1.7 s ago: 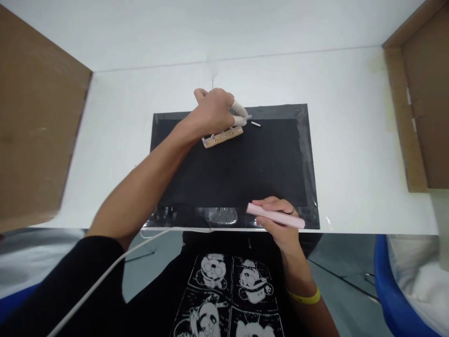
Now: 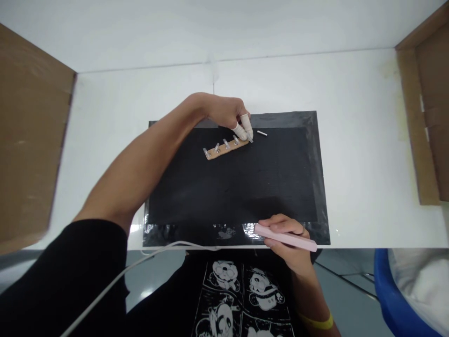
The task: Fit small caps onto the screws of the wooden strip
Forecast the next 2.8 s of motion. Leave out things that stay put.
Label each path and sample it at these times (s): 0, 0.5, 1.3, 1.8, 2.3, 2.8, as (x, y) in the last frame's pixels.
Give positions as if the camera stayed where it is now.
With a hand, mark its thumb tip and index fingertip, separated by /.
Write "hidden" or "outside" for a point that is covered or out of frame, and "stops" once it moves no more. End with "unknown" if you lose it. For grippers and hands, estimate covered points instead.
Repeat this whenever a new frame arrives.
clear tip on metal stud: (236, 139) (236, 139) (236, 139) (236, 140) (236, 141) (250, 192)
left hand: (245, 141)/(252, 140) (246, 139)/(251, 138) (240, 149)/(234, 140) (244, 142)/(239, 143) (242, 138)/(242, 146) (251, 196)/(248, 193)
right hand: (262, 240)/(272, 233) (263, 240)/(272, 233) (261, 244)/(268, 238) stops

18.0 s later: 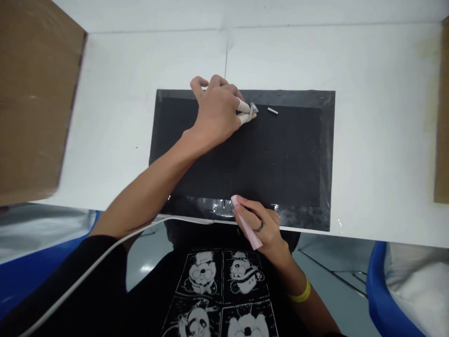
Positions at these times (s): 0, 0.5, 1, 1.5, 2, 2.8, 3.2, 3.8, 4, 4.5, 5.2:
clear tip on metal stud: (250, 112) (251, 110) (248, 107) (246, 103) (246, 109) (245, 114) (242, 111) stops
clear tip on metal stud: (233, 117) (233, 117) (233, 117) (233, 117) (233, 117) (233, 117) (233, 117) (233, 117) (233, 117) (232, 115) (245, 139)
left hand: (255, 116)/(249, 118) (253, 111)/(251, 114) (244, 110)/(245, 108) (245, 108)/(246, 104) (247, 113)/(249, 109) (243, 116)/(250, 112) (227, 98)/(234, 91) (221, 134)/(217, 112) (231, 127)/(226, 112) (237, 119)/(232, 117) (240, 136)/(241, 141)

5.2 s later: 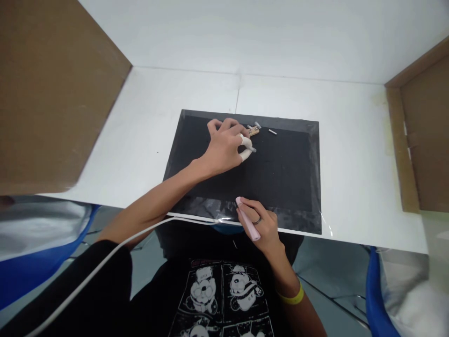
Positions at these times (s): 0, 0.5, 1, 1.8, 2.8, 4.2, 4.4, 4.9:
pink pen-shaped tool: (248, 219) (247, 219) (248, 219) (251, 219) (250, 218) (256, 215) (259, 216) (298, 176)
clear tip on metal stud: (253, 150) (256, 178) (256, 179) (256, 179) (260, 177) (256, 174) (258, 173) (260, 172)
left hand: (248, 148)/(248, 151) (253, 181)/(252, 179) (255, 178)/(249, 176) (256, 178)/(253, 178) (256, 176)/(255, 176) (254, 176)/(254, 174) (253, 174)/(255, 175) (261, 172)/(260, 173)
right hand: (241, 211)/(238, 205) (241, 211)/(237, 205) (241, 212)/(235, 205) (244, 213)/(240, 205) (243, 212)/(238, 204) (246, 209)/(246, 201) (246, 211)/(249, 205) (277, 177)/(285, 166)

